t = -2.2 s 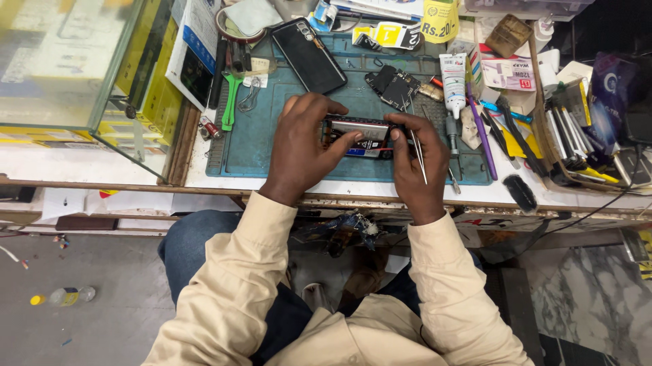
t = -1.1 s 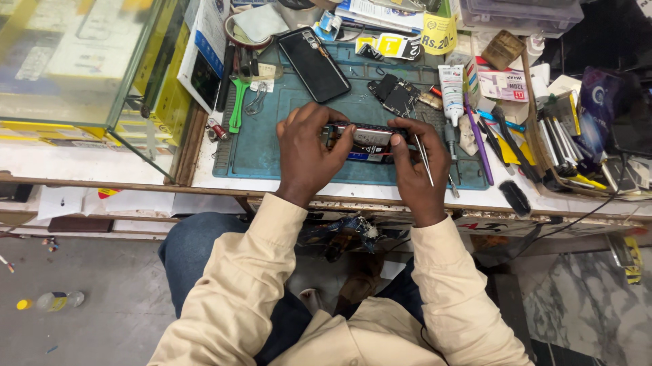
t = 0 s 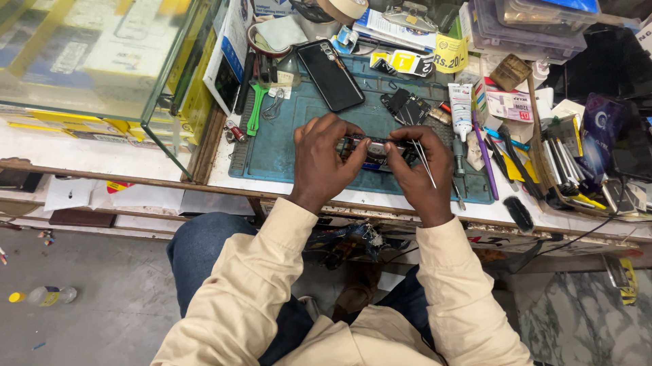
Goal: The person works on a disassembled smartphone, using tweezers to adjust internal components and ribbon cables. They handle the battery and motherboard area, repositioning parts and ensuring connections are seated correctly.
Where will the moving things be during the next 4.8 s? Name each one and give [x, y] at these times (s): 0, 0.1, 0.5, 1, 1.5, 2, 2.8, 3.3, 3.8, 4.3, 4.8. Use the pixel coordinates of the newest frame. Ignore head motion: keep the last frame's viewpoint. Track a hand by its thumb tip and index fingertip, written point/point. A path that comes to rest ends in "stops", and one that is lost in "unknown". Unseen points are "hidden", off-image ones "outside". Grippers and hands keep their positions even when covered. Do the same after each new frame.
left hand: [366, 144]/[357, 138] [366, 143]/[357, 137] [354, 145]/[356, 136] [354, 147]/[356, 140] [342, 149]/[348, 124] [347, 158]/[349, 144] [354, 158]/[350, 135] [347, 145]/[342, 120] [342, 140]/[343, 128] [343, 134]/[340, 132] [354, 131]/[350, 127]
right hand: [390, 145]/[396, 136] [386, 145]/[393, 136] [386, 146]/[395, 140] [386, 149]/[395, 141] [385, 152]/[394, 145] [384, 160]/[394, 151] [386, 159]/[395, 153] [389, 149]/[394, 141] [388, 147]/[395, 139] [387, 141]/[396, 132] [397, 140]/[405, 125]

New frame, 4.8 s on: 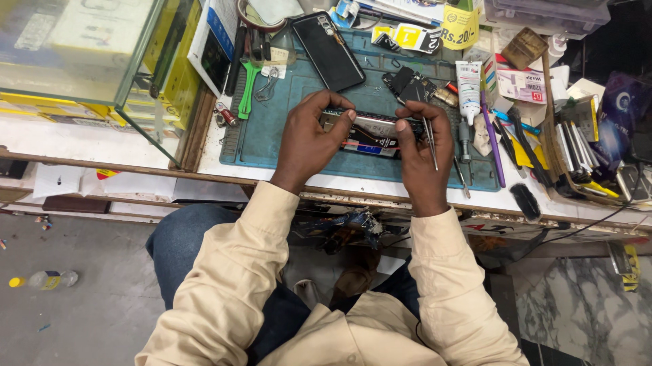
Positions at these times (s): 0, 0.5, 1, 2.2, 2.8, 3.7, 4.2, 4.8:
metal tweezers: [430, 140] [441, 142] [439, 142] [419, 138] [411, 142] [439, 150] stops
right hand: [399, 122]/[408, 106] [417, 120]/[417, 109] [408, 121]/[415, 109] [387, 121]/[398, 115] [381, 121]/[394, 118] [412, 131]/[419, 121] [408, 132]/[416, 120] [409, 130]/[413, 121]

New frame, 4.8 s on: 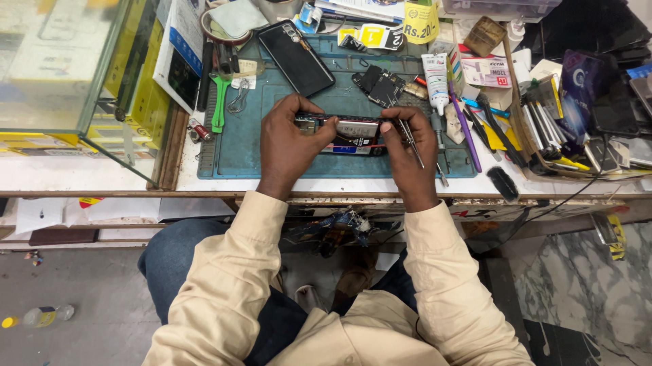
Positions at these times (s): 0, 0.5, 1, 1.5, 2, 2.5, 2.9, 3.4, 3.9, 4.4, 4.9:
opened smartphone with exposed battery: [346, 134] [347, 135] [348, 135] [348, 136] [350, 135] [359, 139] [360, 139] [360, 140] [359, 139] [350, 134] [341, 132]
metal tweezers: [412, 142] [409, 144] [409, 146] [409, 147] [406, 146] [408, 145] [408, 145] [407, 146] [406, 145] [407, 142] [395, 142]
left hand: [333, 121]/[316, 119] [334, 121]/[315, 118] [342, 126]/[326, 120] [345, 129]/[325, 121] [359, 124]/[339, 121] [369, 127]/[342, 124] [371, 128]/[340, 121] [372, 130]/[341, 121] [373, 130]/[342, 119] [364, 129]/[343, 114] [351, 164]/[344, 105]

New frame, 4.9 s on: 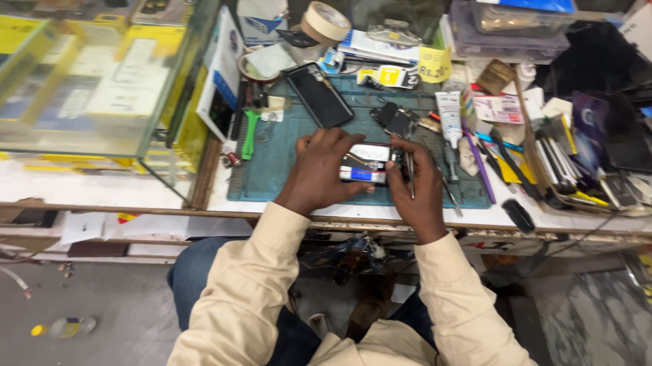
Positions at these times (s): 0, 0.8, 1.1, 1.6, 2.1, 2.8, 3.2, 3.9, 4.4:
metal tweezers: [411, 173] [416, 171] [421, 173] [425, 177] [421, 177] [419, 179] [419, 179] [413, 176] [422, 186]
left hand: [368, 192]/[362, 138] [367, 191]/[357, 137] [368, 192]/[356, 142] [367, 194]/[357, 141] [371, 187]/[360, 139] [329, 152]/[338, 125] [342, 153]/[344, 145] [364, 176]/[343, 133] [372, 199]/[350, 138]
right hand: [390, 164]/[394, 142] [397, 172]/[397, 145] [402, 167]/[404, 143] [407, 162]/[408, 144] [399, 164]/[403, 145] [398, 163]/[400, 148] [399, 161]/[401, 146] [400, 158]/[399, 144] [406, 163]/[405, 144]

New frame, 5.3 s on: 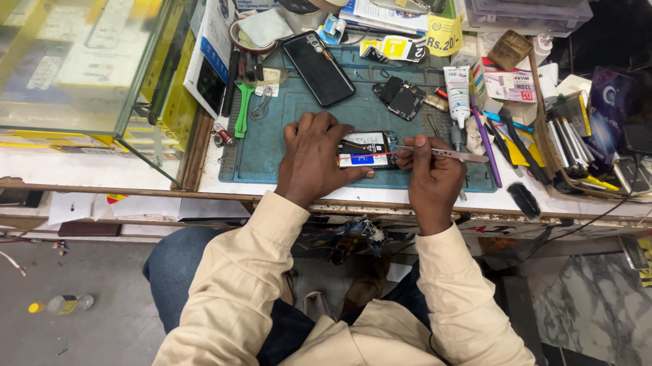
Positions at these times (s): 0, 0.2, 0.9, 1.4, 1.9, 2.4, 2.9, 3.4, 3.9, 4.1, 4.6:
metal tweezers: [444, 153] [446, 152] [454, 156] [452, 155] [452, 155] [450, 156] [452, 152] [441, 163] [435, 155] [433, 153] [430, 154]
right hand: [419, 139]/[406, 144] [423, 138]/[409, 142] [449, 143]/[425, 157] [447, 142]/[423, 157] [445, 143]/[423, 157] [439, 142]/[423, 151] [432, 138]/[427, 126] [421, 139]/[426, 132] [413, 136]/[424, 128] [410, 133]/[419, 129] [410, 134]/[416, 129]

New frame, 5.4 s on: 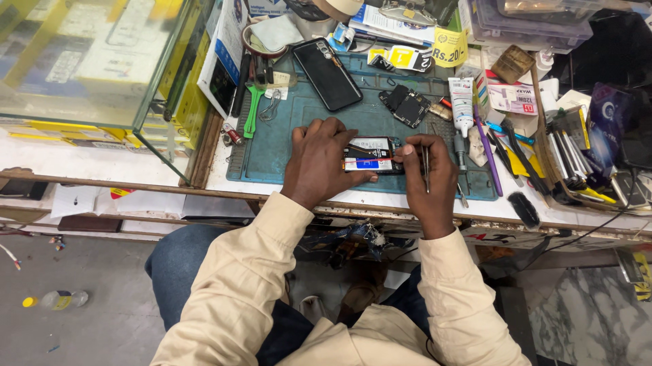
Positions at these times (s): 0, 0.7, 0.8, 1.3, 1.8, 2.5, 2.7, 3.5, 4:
metal tweezers: [426, 168] [446, 163] [447, 165] [436, 168] [416, 163] [431, 162] [430, 164] [433, 171] [434, 173]
left hand: [373, 184]/[354, 136] [373, 183]/[355, 134] [373, 183]/[354, 133] [376, 185]/[354, 124] [373, 185]/[357, 121] [373, 189]/[366, 113] [376, 189]/[365, 113] [342, 130]/[351, 119] [335, 132]/[350, 119]
right hand: [407, 146]/[408, 143] [451, 157]/[424, 140] [441, 153]/[423, 141] [412, 155]/[415, 134] [398, 161]/[406, 130] [405, 156]/[418, 126] [402, 159]/[416, 128] [408, 158]/[416, 134] [409, 156]/[415, 136]

